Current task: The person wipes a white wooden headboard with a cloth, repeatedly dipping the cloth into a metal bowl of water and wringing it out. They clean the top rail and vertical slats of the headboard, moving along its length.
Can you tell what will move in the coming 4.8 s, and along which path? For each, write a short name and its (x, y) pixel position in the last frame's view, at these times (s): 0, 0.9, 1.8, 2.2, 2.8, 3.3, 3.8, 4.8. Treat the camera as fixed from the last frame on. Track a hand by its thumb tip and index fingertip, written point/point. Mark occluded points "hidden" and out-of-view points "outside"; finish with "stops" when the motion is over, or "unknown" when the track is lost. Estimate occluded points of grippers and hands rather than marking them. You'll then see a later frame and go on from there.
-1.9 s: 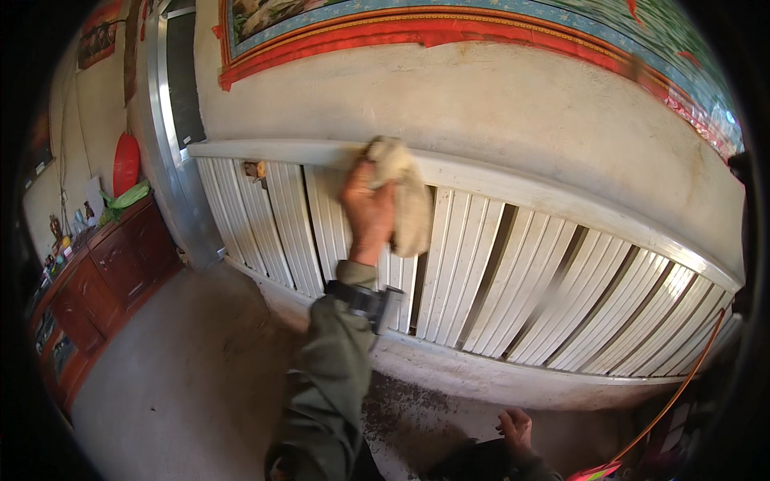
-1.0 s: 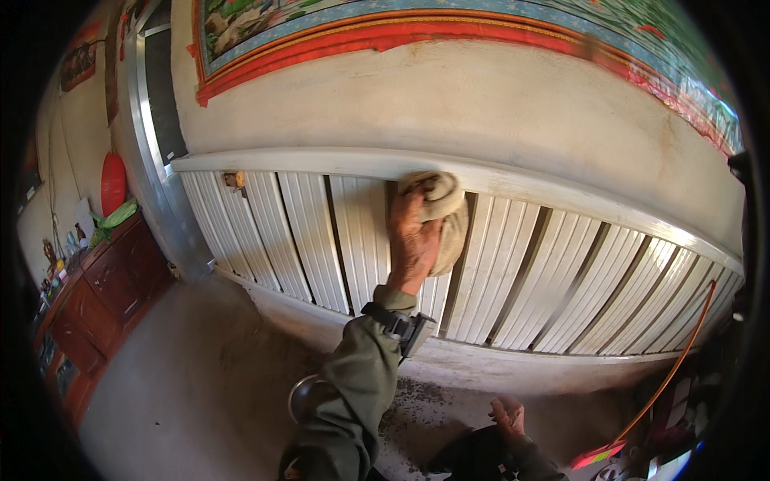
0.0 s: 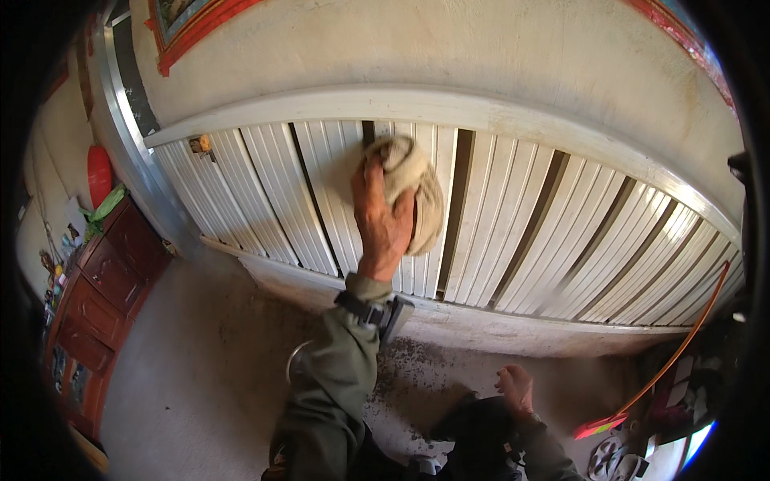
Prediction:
beige cleaning cloth: (409, 186) (411, 293) (429, 297) (355, 282) (395, 296) (431, 311) (331, 287) (282, 269)
left hand: (409, 191)/(384, 162) (418, 289)/(405, 276) (436, 311)/(429, 299) (364, 290)/(346, 277) (395, 298)/(373, 288) (428, 314)/(411, 300) (335, 291)/(315, 277) (278, 270)/(268, 256)
right hand: (502, 372)/(501, 372) (504, 371)/(502, 372) (504, 370)/(501, 372) (514, 374)/(510, 376) (518, 375)/(514, 378) (514, 372)/(510, 375) (513, 367)/(512, 375) (501, 376)/(497, 361)

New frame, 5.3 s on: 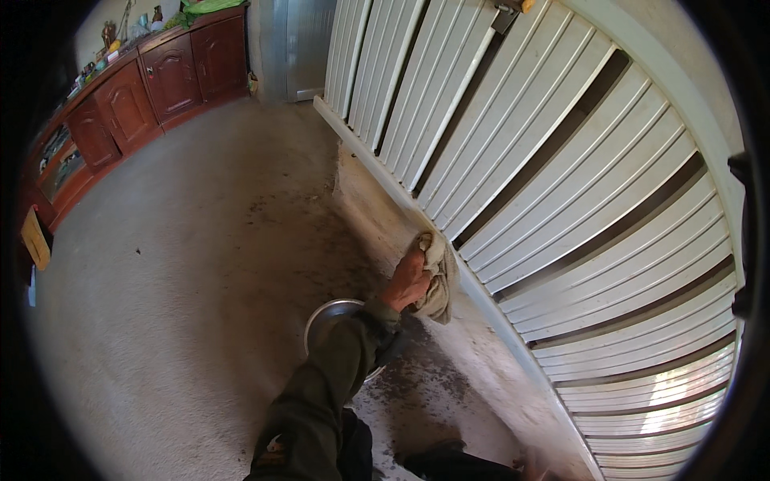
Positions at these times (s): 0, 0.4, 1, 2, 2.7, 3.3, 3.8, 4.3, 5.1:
beige cleaning cloth: (436, 274) (378, 147) (468, 79) (433, 211) (381, 160) (461, 266) (455, 266) (539, 178) (469, 125)
left hand: (433, 266)/(438, 236) (385, 164)/(381, 143) (464, 104)/(461, 71) (442, 200)/(436, 174) (379, 173)/(381, 163) (460, 280)/(462, 252) (453, 278)/(456, 248) (530, 183)/(530, 147) (459, 115)/(462, 102)
right hand: (530, 452)/(525, 450) (536, 454)/(527, 455) (536, 453)/(524, 455) (534, 448)/(522, 450) (535, 451)/(525, 452) (532, 453)/(524, 456) (532, 458)/(524, 461) (536, 465)/(526, 468) (537, 467)/(528, 466)

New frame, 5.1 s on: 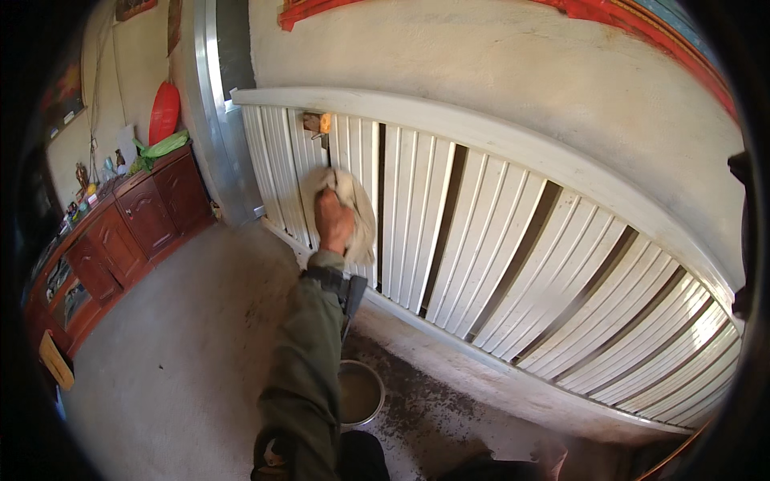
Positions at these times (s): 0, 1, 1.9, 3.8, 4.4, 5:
beige cleaning cloth: (350, 207) (463, 179) (516, 234) (540, 318) (540, 305) (596, 290)
left hand: (341, 204)/(341, 194) (470, 202)/(469, 179) (514, 257)/(520, 226) (542, 325)/(559, 306) (538, 325)/(562, 305) (589, 306)/(607, 287)

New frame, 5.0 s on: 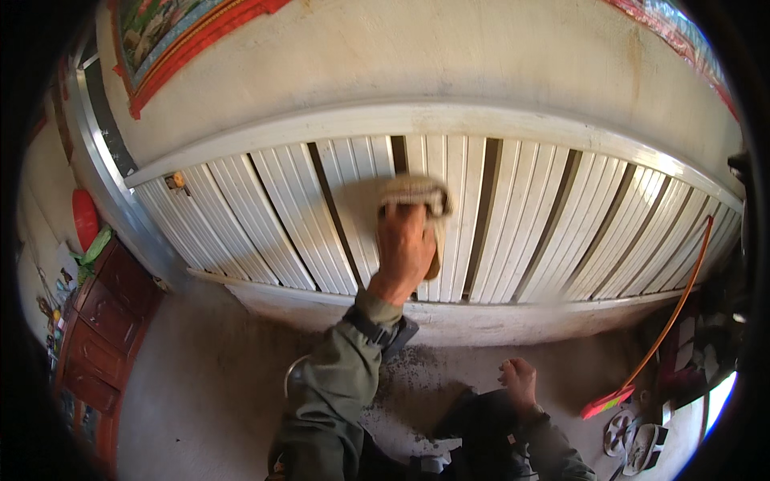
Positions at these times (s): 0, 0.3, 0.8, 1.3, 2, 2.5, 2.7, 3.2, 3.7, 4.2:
beige cleaning cloth: (419, 204) (435, 234) (429, 281) (375, 226) (375, 251) (378, 273) (367, 253) (332, 276) (359, 293) (320, 294)
left hand: (423, 221)/(426, 197) (447, 254)/(454, 230) (433, 294)/(442, 279) (373, 240)/(369, 221) (382, 266)/(370, 250) (380, 271)/(366, 260) (368, 254)/(354, 244) (326, 274)/(310, 264) (366, 298)/(354, 288) (309, 292)/(306, 283)

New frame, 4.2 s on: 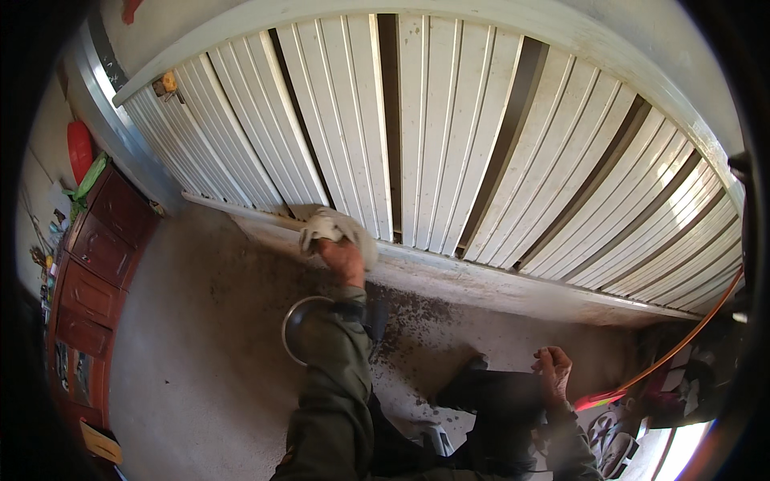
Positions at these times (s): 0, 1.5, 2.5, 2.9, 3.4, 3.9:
beige cleaning cloth: (338, 232) (455, 277) (441, 249) (526, 172) (512, 218) (593, 173)
left hand: (325, 228)/(322, 217) (458, 277)/(447, 268) (446, 247)/(433, 232) (529, 174)/(520, 134) (513, 232)/(501, 216) (584, 241)/(592, 180)
right hand: (545, 350)/(539, 353) (543, 354)/(537, 356) (530, 350)/(528, 348) (544, 294)/(542, 258) (536, 241)/(523, 227) (602, 194)/(615, 145)

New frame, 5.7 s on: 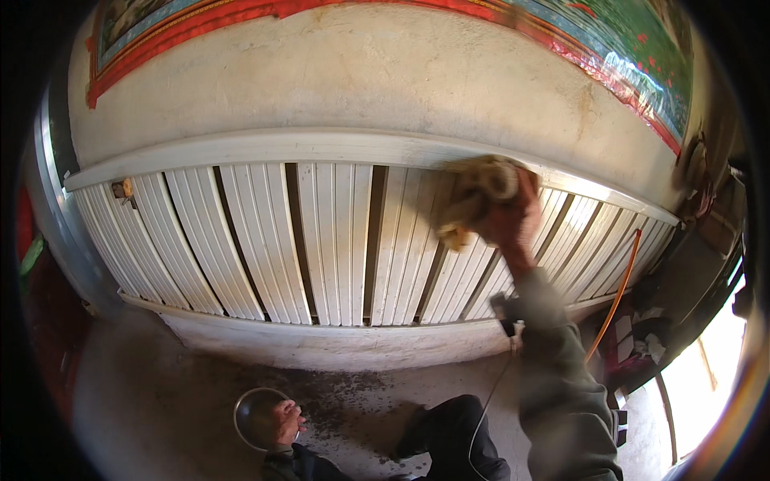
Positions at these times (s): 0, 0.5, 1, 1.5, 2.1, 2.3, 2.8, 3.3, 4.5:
beige cleaning cloth: (481, 195) (546, 194) (418, 192) (554, 206) (474, 194) (380, 188) (549, 207) (501, 214) (435, 305)
left hand: (297, 409)/(296, 403) (292, 406)/(292, 401) (293, 404)/(293, 400) (289, 403)/(290, 400) (288, 404)/(285, 399) (282, 404)/(279, 401) (281, 403)/(277, 400) (284, 403)/(282, 400) (281, 410)/(280, 406)
right hand: (511, 179)/(512, 165) (556, 175)/(565, 161) (424, 173)/(438, 142) (566, 186)/(574, 169) (478, 171)/(490, 160) (399, 167)/(406, 146) (563, 193)/(573, 174) (492, 226)/(512, 214) (432, 301)/(447, 287)

